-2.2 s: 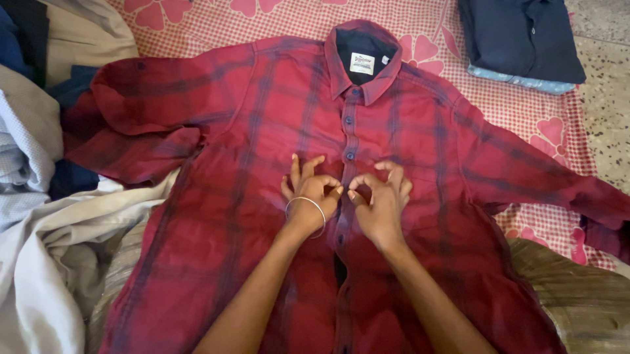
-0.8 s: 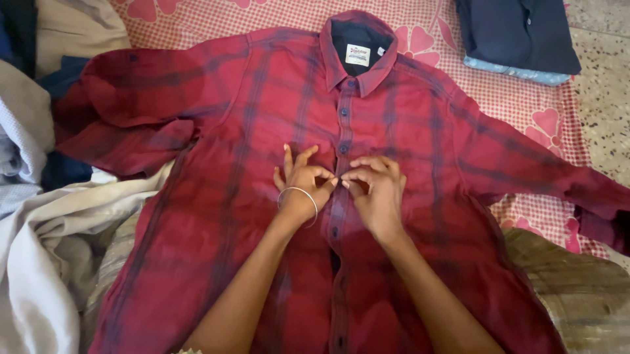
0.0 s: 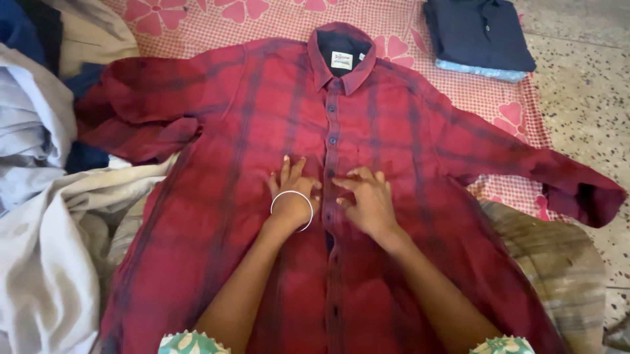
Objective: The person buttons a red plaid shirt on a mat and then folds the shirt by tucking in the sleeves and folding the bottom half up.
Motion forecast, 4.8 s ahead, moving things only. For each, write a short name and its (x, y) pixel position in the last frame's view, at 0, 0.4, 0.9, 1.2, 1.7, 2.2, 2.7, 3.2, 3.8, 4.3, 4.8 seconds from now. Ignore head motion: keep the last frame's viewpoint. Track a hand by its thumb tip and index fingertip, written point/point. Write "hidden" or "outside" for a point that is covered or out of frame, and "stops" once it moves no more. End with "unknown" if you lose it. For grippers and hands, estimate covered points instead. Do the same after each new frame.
left hand: (316, 200)/(318, 190) (322, 226)/(320, 215) (321, 226)/(320, 218) (318, 221)/(321, 218) (325, 217)/(324, 213) (330, 206)/(330, 201) (332, 204)/(326, 200) (326, 205)/(325, 200) stops
right hand: (342, 203)/(335, 179) (340, 240)/(335, 222) (332, 236)/(339, 224) (328, 230)/(338, 223) (331, 220)/(339, 217) (341, 208)/(341, 202) (335, 207)/(338, 200) (332, 213)/(333, 196) (335, 212)/(336, 197) stops

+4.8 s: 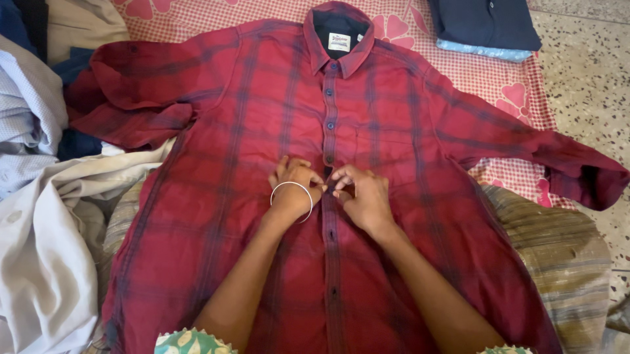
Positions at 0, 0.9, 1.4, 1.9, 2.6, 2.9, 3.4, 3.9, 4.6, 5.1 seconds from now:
red plaid shirt: (330, 172) (327, 177) (330, 196) (327, 200) (328, 195) stops
left hand: (322, 190)/(321, 186) (320, 206)/(320, 179) (313, 248)/(313, 237) (316, 248)/(324, 241) (327, 249)/(322, 243) (327, 250)/(324, 245) (326, 251)/(324, 246) (330, 241)/(325, 239) (328, 228)/(327, 223) (333, 225)/(329, 224)
right hand: (336, 192)/(337, 178) (338, 217)/(330, 200) (340, 249)/(333, 237) (329, 241)/(332, 236) (341, 240)/(334, 231) (343, 242)/(334, 230) (339, 249)/(335, 231) (343, 242)/(346, 218) (340, 233)/(364, 191) (336, 232)/(366, 194)

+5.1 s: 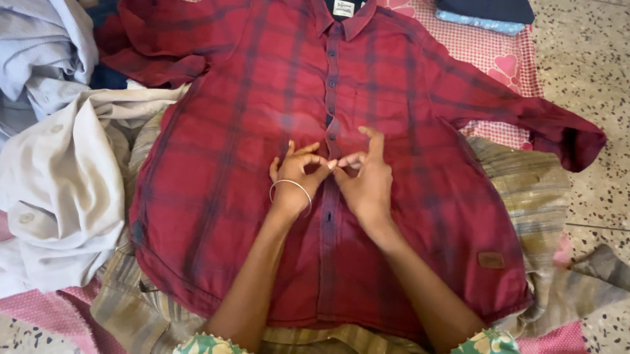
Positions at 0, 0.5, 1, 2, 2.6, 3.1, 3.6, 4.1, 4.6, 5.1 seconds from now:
red plaid shirt: (331, 133) (330, 132) (328, 130) (330, 130) (323, 137) (324, 142) (324, 142) (324, 140) (324, 138) (336, 113)
left hand: (332, 164)/(328, 165) (325, 163)/(323, 163) (326, 162)/(324, 161) (328, 166)/(323, 166) (248, 138)/(245, 131) (177, 132)/(165, 120) (173, 148)/(168, 127) (160, 151)/(166, 138) (149, 127)/(164, 110) (157, 99)/(153, 76)
right hand: (333, 165)/(362, 131) (329, 172)/(350, 131) (329, 167)/(339, 162) (338, 170)/(342, 163) (466, 147)/(475, 149) (466, 160)/(463, 155) (475, 171)/(470, 162) (482, 183)/(475, 168) (501, 164)/(485, 155) (499, 127)/(500, 104)

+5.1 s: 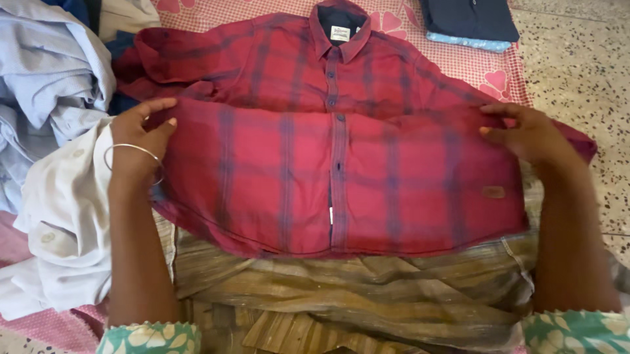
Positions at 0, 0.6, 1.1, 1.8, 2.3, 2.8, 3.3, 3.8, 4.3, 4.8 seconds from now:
red plaid shirt: (335, 130) (329, 138) (329, 138) (328, 140) (327, 140) (326, 140) (324, 139) (328, 135) stops
left hand: (175, 124)/(171, 104) (329, 177)/(332, 174) (315, 188)/(314, 178) (321, 184)/(323, 183) (317, 190)/(322, 186) (321, 191)/(310, 184) (324, 181)/(319, 183) (329, 170)/(328, 167) stops
right hand: (485, 136)/(484, 116) (351, 182)/(348, 167) (348, 188)/(344, 174) (332, 187)/(336, 184) (331, 198)/(334, 190) (338, 194)/(336, 189) (339, 178)/(334, 179) (335, 173)/(341, 164) (336, 174)/(341, 158) (336, 173)/(343, 170)

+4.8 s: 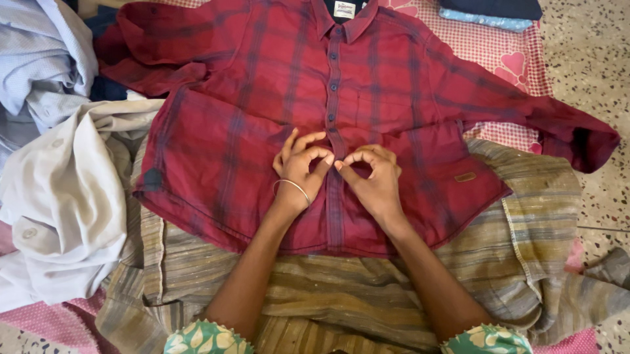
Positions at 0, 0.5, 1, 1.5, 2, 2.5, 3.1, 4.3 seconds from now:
red plaid shirt: (332, 123) (332, 123) (333, 123) (333, 123) (332, 123) (332, 127) (323, 127) (309, 115)
left hand: (332, 162)/(330, 158) (336, 163)/(328, 162) (337, 169)/(329, 165) (335, 172)/(329, 164) (334, 171)/(330, 164) (340, 161)/(326, 124) (389, 135)/(384, 89) (342, 110)/(350, 92)
right hand: (339, 167)/(346, 163) (341, 168)/(347, 163) (343, 166)/(348, 163) (343, 165)/(347, 163) (343, 167)/(347, 162) (389, 139)/(394, 122) (513, 105)/(502, 110) (414, 123)/(407, 114)

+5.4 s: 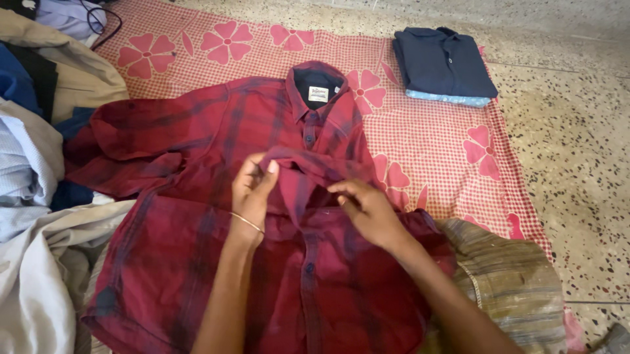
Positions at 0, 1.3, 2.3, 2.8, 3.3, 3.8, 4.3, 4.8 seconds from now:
left hand: (276, 165)/(278, 158) (265, 163)/(272, 167) (296, 192)/(292, 177) (307, 193)/(319, 182) (270, 190)/(256, 176) (327, 276)/(334, 231) (240, 158)/(219, 154) (298, 208)/(287, 168)
right hand: (340, 201)/(331, 189) (332, 195)/(324, 200) (346, 210)/(343, 198) (381, 181)/(377, 159) (357, 205)/(358, 185) (403, 220)/(410, 196) (409, 198)/(410, 178) (401, 216)/(404, 215)

